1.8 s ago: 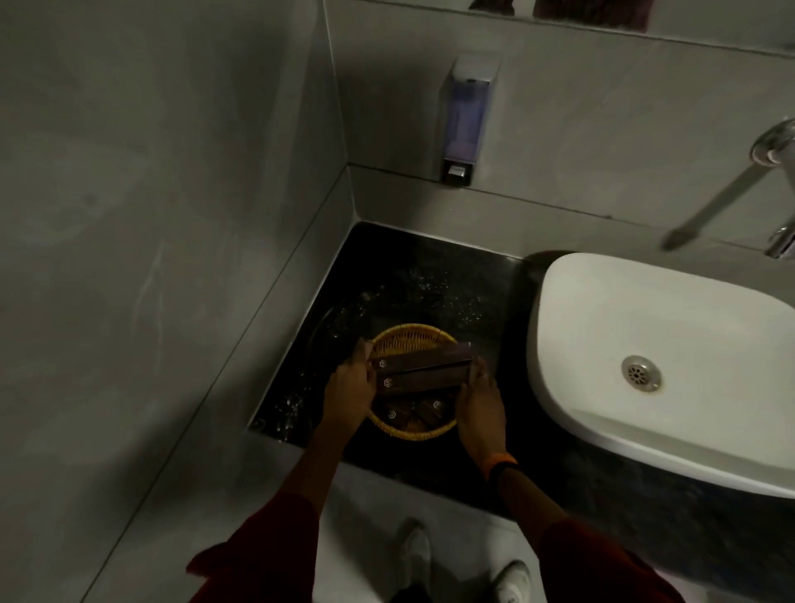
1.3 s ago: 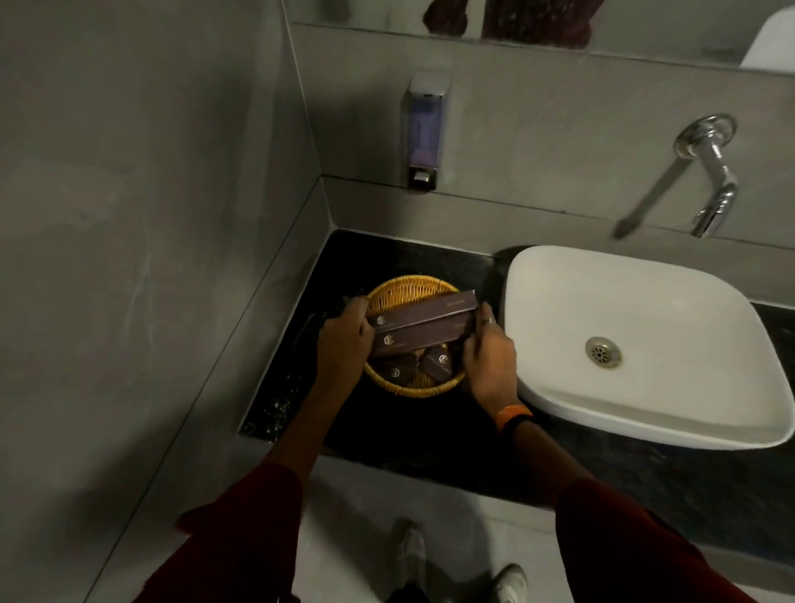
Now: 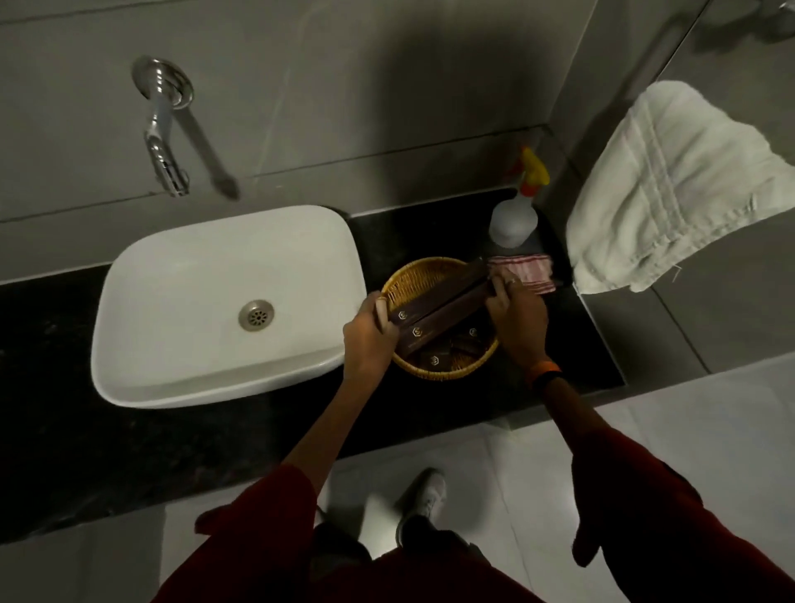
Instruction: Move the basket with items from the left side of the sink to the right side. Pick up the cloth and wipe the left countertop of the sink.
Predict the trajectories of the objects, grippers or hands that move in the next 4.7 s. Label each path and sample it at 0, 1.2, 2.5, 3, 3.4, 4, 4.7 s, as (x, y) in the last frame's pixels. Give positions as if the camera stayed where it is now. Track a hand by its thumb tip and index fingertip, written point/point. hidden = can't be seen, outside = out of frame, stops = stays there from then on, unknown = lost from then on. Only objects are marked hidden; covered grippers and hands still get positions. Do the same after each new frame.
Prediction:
yellow wicker basket with brown boxes: (441, 318) (438, 356) stops
red and white checkered cloth: (523, 274) (511, 274) (34, 482) (104, 445) (118, 374) (41, 324) (38, 336)
left hand: (383, 305)/(389, 303) (493, 280)/(489, 261) (13, 442)/(22, 440) (31, 442)/(21, 417) (42, 441)/(30, 412) (41, 441)/(27, 412) (52, 348)/(62, 325)
right hand: (493, 298)/(496, 277) (521, 271)/(530, 248) (44, 438)/(44, 443) (62, 456)/(107, 422) (75, 389)/(114, 357) (18, 353)/(38, 318) (49, 441)/(91, 399)

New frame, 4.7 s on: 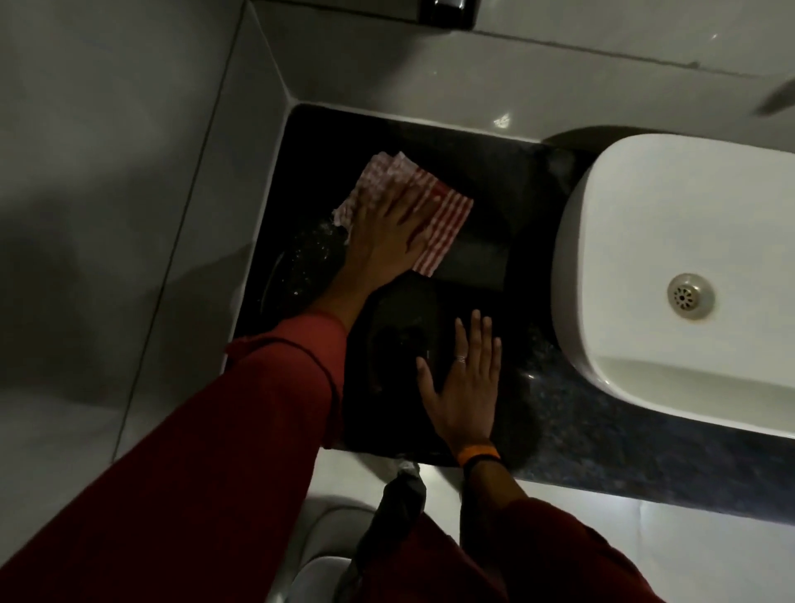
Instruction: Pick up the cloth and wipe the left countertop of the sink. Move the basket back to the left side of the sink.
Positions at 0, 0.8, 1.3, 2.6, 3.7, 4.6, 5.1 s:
red and white checkered cloth: (405, 211) (287, 382) (282, 403) (449, 475) (506, 427) (505, 413) (505, 413)
left hand: (421, 235)/(428, 205) (317, 384)/(287, 363) (300, 369)/(258, 369) (371, 345)/(357, 309) (478, 403)/(481, 369) (746, 477)/(743, 439) outside
right hand: (423, 357)/(466, 322) (422, 364)/(456, 328) (364, 421)/(367, 387) (467, 473)/(448, 449) (531, 422)/(541, 402) outside outside

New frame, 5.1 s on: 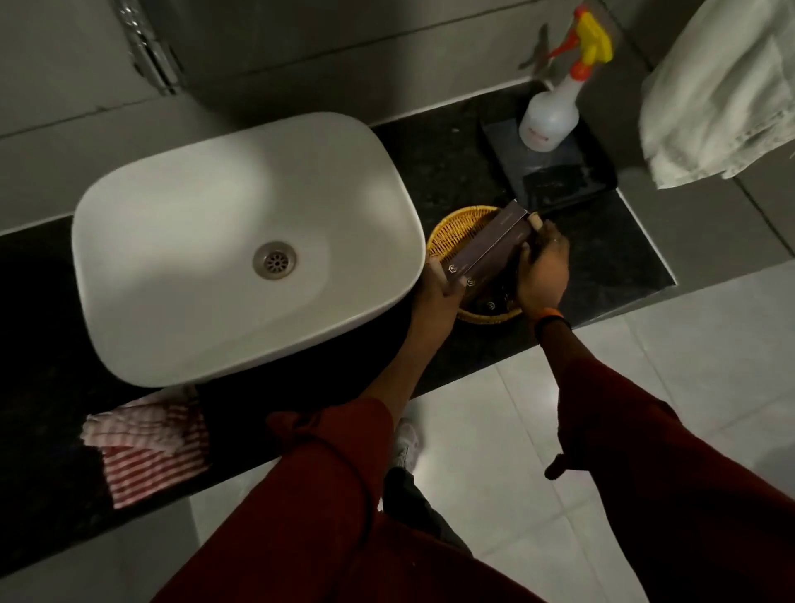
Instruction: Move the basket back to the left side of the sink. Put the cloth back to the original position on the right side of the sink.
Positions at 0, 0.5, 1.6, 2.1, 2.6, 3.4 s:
yellow wicker basket with brown boxes: (483, 264) (493, 317) outside outside outside hidden
red and white checkered cloth: (149, 445) (149, 445) (149, 445) (149, 445) (156, 440) (506, 288)
left hand: (465, 277)/(438, 262) (430, 323)/(431, 320) outside outside (109, 443)/(91, 427) (481, 285)/(470, 265)
right hand: (527, 242)/(545, 224) (565, 304)/(572, 293) (22, 431)/(31, 401) (51, 411)/(79, 387) (140, 435)/(169, 427) (519, 275)/(520, 254)

